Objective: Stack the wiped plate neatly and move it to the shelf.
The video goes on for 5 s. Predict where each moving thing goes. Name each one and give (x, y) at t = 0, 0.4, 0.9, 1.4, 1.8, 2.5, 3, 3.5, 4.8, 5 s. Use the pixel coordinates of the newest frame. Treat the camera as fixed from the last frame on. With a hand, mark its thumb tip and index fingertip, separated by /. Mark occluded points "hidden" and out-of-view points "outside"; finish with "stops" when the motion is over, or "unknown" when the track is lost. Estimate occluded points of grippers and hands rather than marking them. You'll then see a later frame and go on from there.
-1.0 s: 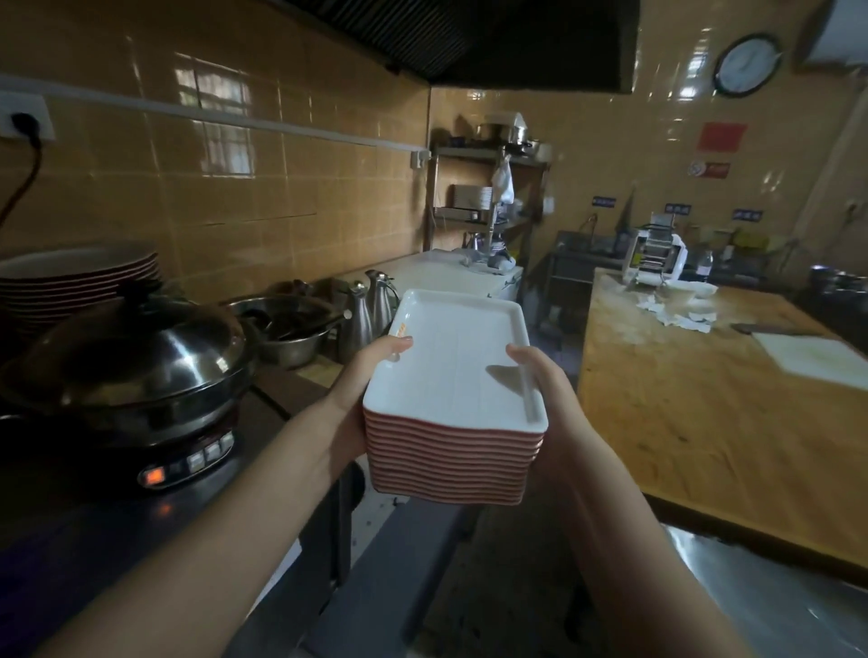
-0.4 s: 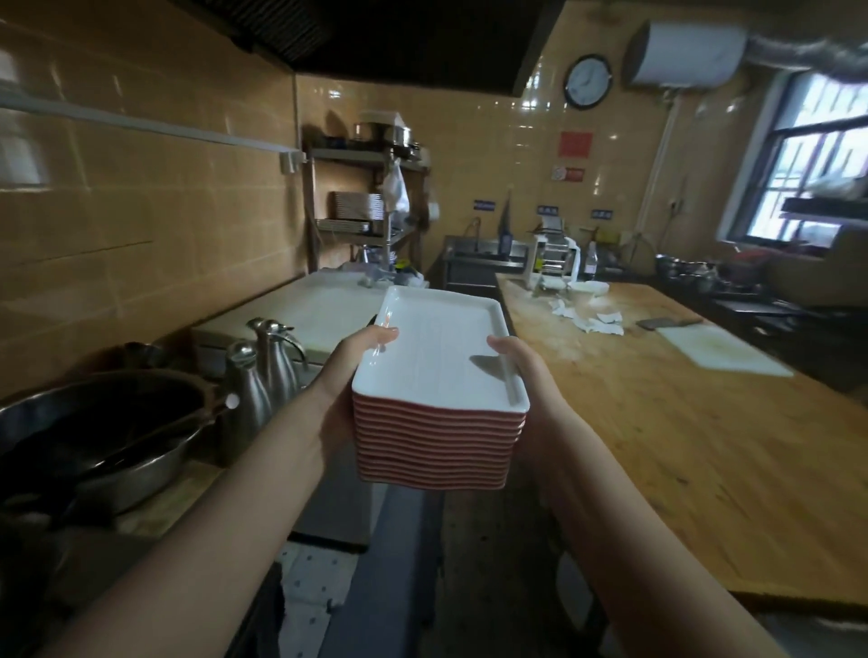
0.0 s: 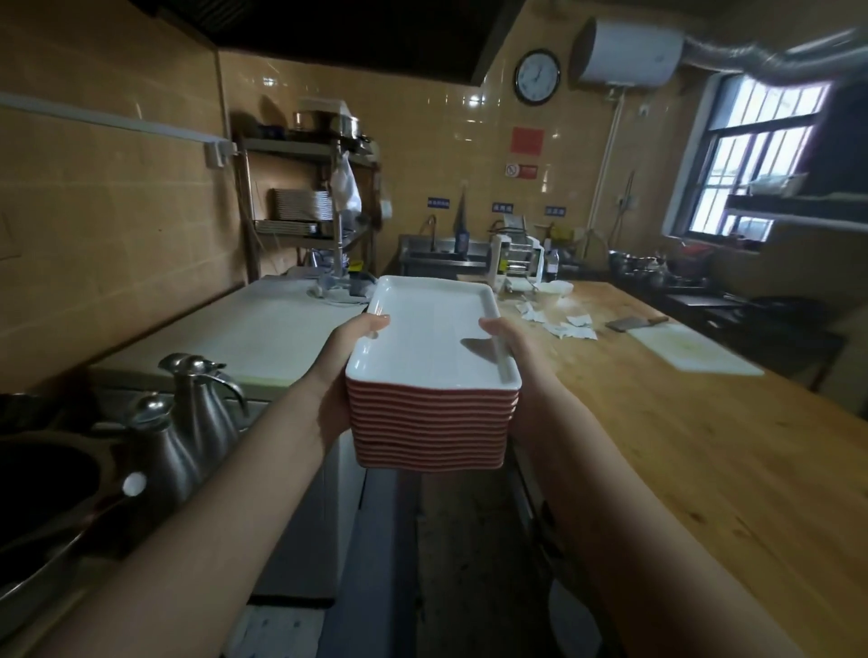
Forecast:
stack of red-and-white rectangular plates: (433, 376) (455, 311) (439, 274) (425, 251) (430, 248) (425, 233) (420, 225) (413, 219) (348, 205) (342, 202)
left hand: (393, 323)/(413, 330) (434, 281)/(446, 286) (423, 254)/(430, 256) (412, 231)/(418, 236) (419, 234)/(423, 236) (416, 222)/(420, 224) (413, 214)/(418, 216) (405, 211)/(409, 211) (341, 199)/(343, 199) (339, 194)/(334, 196)
right hand: (474, 327)/(459, 341) (481, 282)/(472, 290) (456, 254)/(454, 258) (438, 235)/(436, 239) (440, 235)/(438, 240) (433, 223)/(431, 225) (427, 217)/(424, 219) (418, 212)/(414, 214) (347, 198)/(350, 199) (341, 194)/(342, 197)

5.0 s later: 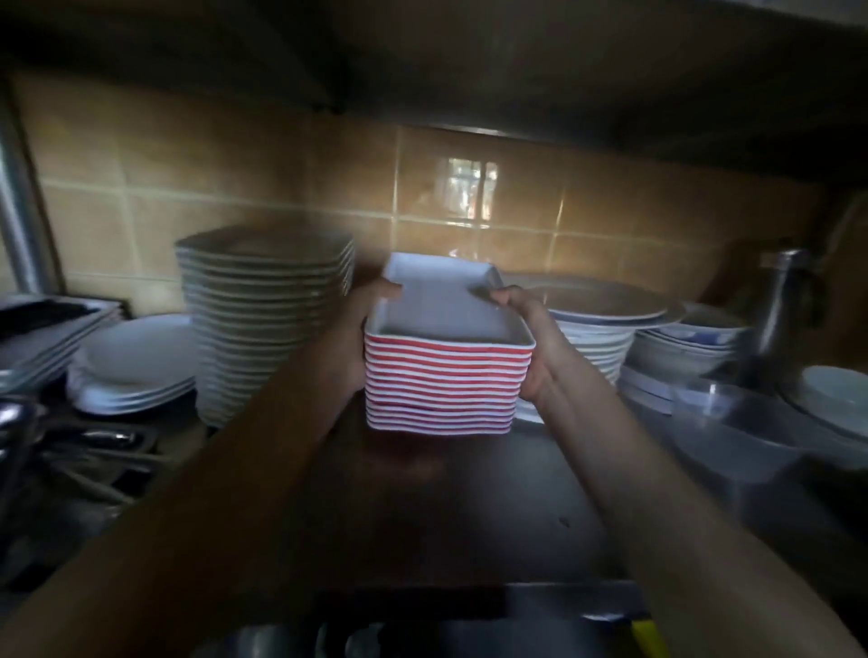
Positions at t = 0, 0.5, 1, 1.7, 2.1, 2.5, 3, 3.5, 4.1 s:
stack of red-and-white rectangular plates: (445, 346) (427, 316) (423, 312) (424, 306) (425, 304) (422, 302) stops
left hand: (403, 293)/(423, 297) (391, 267)/(406, 270) (390, 264)/(407, 273) (409, 305)/(372, 251) (404, 366)/(384, 270) (391, 355)/(376, 264) (392, 341)/(379, 264) (390, 341)/(378, 269) (399, 355)/(386, 293)
right hand: (485, 297)/(464, 314) (461, 275)/(446, 289) (458, 269)/(447, 289) (470, 262)/(435, 292) (436, 365)/(485, 269) (434, 359)/(475, 272) (436, 350)/(471, 278) (436, 346)/(477, 275) (440, 359)/(490, 303)

